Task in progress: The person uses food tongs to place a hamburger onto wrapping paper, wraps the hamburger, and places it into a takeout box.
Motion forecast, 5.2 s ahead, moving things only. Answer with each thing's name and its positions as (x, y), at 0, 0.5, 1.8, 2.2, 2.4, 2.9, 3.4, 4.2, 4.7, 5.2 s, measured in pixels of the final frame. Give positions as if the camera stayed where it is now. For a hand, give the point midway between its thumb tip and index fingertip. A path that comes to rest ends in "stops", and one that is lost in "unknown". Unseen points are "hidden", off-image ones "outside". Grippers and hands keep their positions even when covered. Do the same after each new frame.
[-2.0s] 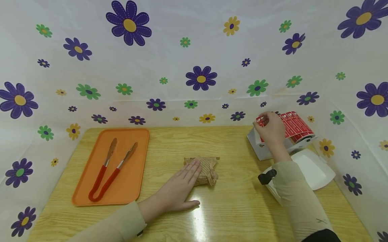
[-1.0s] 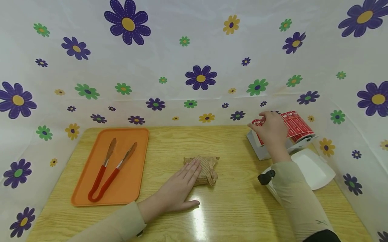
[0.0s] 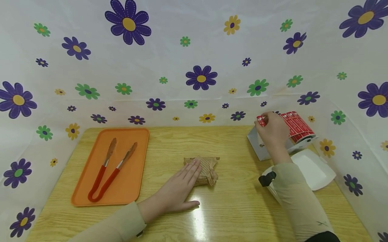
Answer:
red sealing sticker: (262, 122) (261, 123) (202, 158) (192, 160) (192, 161) (196, 160) (200, 161) (203, 163) stops
right hand: (258, 118) (258, 119) (194, 152) (192, 156) (192, 157) (201, 151) (200, 161) (209, 160) (295, 172) (311, 187)

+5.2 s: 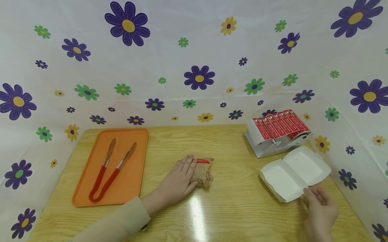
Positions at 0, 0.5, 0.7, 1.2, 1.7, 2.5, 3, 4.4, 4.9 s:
hamburger wrapped in brown paper: (199, 171) (199, 171) (199, 171) (199, 171) (199, 171) (199, 171) (196, 172) (229, 166) (234, 174)
white and red clamshell takeout box: (295, 173) (296, 173) (303, 168) (272, 143) (233, 156) (230, 157) stops
red sealing sticker: (202, 161) (202, 161) (202, 161) (202, 161) (202, 161) (202, 161) (198, 160) (229, 154) (234, 162)
right hand: (308, 183) (302, 185) (309, 182) (285, 153) (249, 155) (226, 157) (203, 167) (233, 165) (236, 172)

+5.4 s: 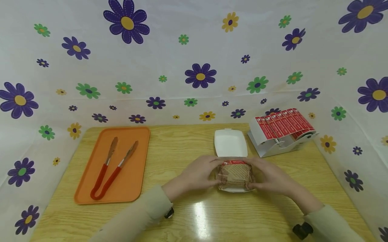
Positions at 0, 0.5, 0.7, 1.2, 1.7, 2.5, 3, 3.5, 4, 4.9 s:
white and red clamshell takeout box: (232, 158) (232, 158) (232, 158) (232, 158) (232, 158) (231, 159) (231, 159) (232, 159) (235, 165) (237, 176)
left hand: (223, 170) (226, 171) (226, 171) (225, 169) (223, 171) (215, 150) (214, 149) (214, 146) (217, 152) (219, 172)
right hand: (244, 170) (242, 170) (242, 170) (241, 170) (244, 168) (246, 150) (244, 148) (245, 146) (250, 151) (248, 173)

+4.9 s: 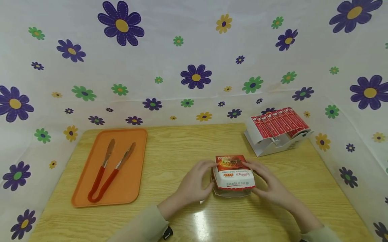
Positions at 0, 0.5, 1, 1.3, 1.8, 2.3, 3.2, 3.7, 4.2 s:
white and red clamshell takeout box: (233, 175) (233, 177) (234, 177) (234, 177) (231, 175) (227, 174) (226, 168) stops
left hand: (216, 172) (226, 180) (225, 180) (226, 179) (224, 176) (219, 168) (223, 163) (220, 157) (222, 159)
right hand: (244, 173) (244, 180) (245, 184) (245, 182) (243, 179) (240, 168) (237, 160) stops

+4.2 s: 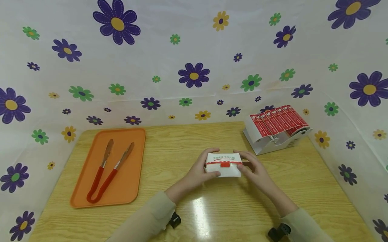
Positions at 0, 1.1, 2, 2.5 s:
left hand: (221, 158) (223, 162) (224, 164) (218, 169)
right hand: (236, 157) (227, 155) (228, 159) (225, 168)

